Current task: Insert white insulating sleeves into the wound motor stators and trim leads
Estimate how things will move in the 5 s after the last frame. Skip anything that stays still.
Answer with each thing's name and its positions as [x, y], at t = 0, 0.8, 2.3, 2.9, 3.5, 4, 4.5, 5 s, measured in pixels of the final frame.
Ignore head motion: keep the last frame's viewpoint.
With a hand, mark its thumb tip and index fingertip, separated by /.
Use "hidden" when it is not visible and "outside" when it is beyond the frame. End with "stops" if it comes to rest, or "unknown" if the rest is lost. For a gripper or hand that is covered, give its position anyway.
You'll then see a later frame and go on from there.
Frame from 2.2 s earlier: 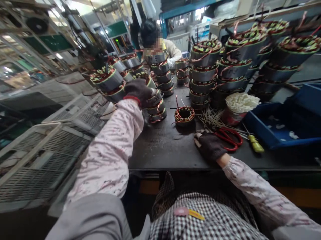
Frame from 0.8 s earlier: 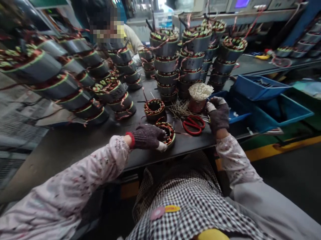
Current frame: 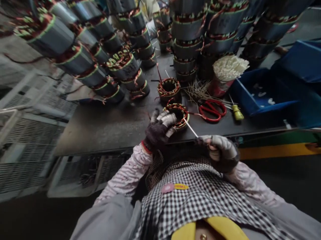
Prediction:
thin white plastic tie: [191, 128] [182, 127] hidden [183, 103] [187, 108] [188, 95] stops
thin white plastic tie: hidden hidden hidden hidden hidden [193, 128] [184, 127] [181, 123]
left hand: [175, 127]/[175, 118] [178, 124]/[179, 122] [185, 130]/[183, 126] [167, 129]/[172, 130] [173, 134]/[176, 132] [180, 124]/[179, 123] [177, 119]/[175, 117] [178, 122]/[178, 121]
right hand: [203, 146]/[200, 142] [183, 128]/[186, 126] [176, 94]/[178, 99] [177, 122]/[173, 106] [233, 78]/[240, 79] [207, 140]/[205, 138] [184, 128]/[182, 127] [183, 122]/[180, 122]

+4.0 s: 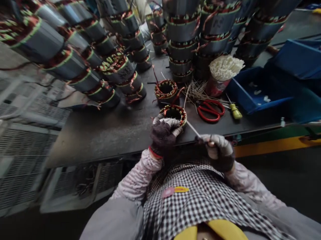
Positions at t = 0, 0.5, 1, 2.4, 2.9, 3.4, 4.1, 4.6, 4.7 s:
thin white plastic tie: [187, 97] [186, 97] [186, 98] [193, 113] [187, 95] [189, 90] [179, 85] stops
thin white plastic tie: [193, 129] [185, 130] [181, 125] [183, 121] [181, 108] [184, 104] [182, 98] stops
thin white plastic tie: hidden hidden hidden hidden hidden [203, 122] [193, 134] [190, 133] [190, 133]
left hand: [180, 126]/[179, 125] [176, 121]/[174, 119] [178, 124]/[178, 124] [181, 127]/[180, 128] [177, 128]/[179, 124] [175, 124]/[177, 121] [173, 122]/[176, 122] [173, 122]/[179, 113] [174, 121]/[179, 113]
right hand: [209, 141]/[206, 139] [185, 130]/[183, 129] [183, 125]/[180, 124] [211, 85]/[206, 89] [235, 74]/[234, 77] [205, 141]/[208, 141] [201, 154]/[198, 149] [194, 153]/[190, 146] [195, 153]/[190, 146]

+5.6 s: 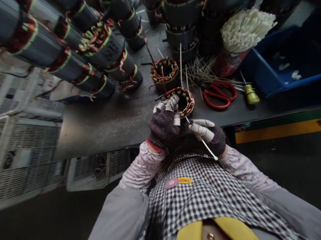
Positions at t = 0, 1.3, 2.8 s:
yellow-handled awl: [250, 94] [254, 102] [196, 132]
thin white plastic tie: [181, 65] [175, 66] [173, 67]
thin white plastic tie: [187, 81] [188, 77] [181, 82]
left hand: [177, 112]/[176, 97] [180, 113]/[176, 98] [184, 118]/[178, 106]

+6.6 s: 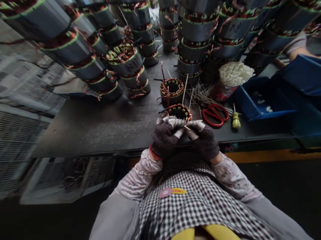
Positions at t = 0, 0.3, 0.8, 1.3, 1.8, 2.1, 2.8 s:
red-handled scissors: [213, 114] [213, 114] [213, 114] [214, 116] [216, 118] [213, 127] [207, 119]
thin white plastic tie: [186, 127] [185, 126] [187, 127] [189, 115] [185, 118] [184, 114] [186, 116]
right hand: [188, 129]/[185, 128] [187, 128]/[181, 126] [190, 126]/[191, 127] [198, 101]/[194, 99] [212, 118]/[217, 113] [207, 132]/[212, 123] [203, 122]/[207, 118]

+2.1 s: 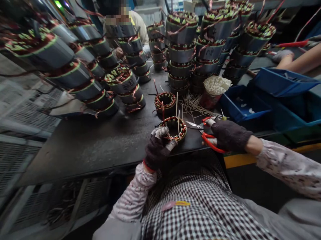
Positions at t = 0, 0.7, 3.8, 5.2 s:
copper-wound motor stator: [174, 130] [171, 130] [164, 94] [164, 94]
copper-wound motor stator: [121, 80] [121, 80] [168, 133] [169, 130]
red-handled scissors: [206, 132] [200, 125] [200, 120] [200, 120]
right hand: [201, 137]/[204, 129] [197, 128]/[199, 124] [202, 112]/[198, 111] [184, 147]/[182, 146]

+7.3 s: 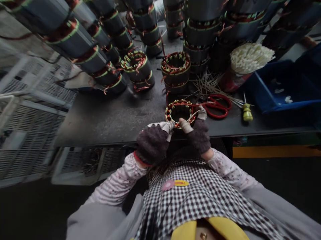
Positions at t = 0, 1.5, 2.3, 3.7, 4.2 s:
copper-wound motor stator: [180, 115] [181, 111] [179, 110] [180, 112] [187, 110]
thin white plastic tie: [192, 116] [199, 88] [201, 87] [208, 95] [205, 81]
thin white plastic tie: hidden [196, 132] [187, 118] [184, 105] [193, 100]
left hand: [169, 132]/[171, 125] [181, 118]/[180, 114] [186, 118]/[186, 119] [189, 120]/[187, 120] [183, 122]/[185, 119]
right hand: [182, 122]/[191, 108] [206, 149]/[203, 145] [190, 121]/[187, 120] [256, 67]/[255, 71] [284, 90]/[271, 91]

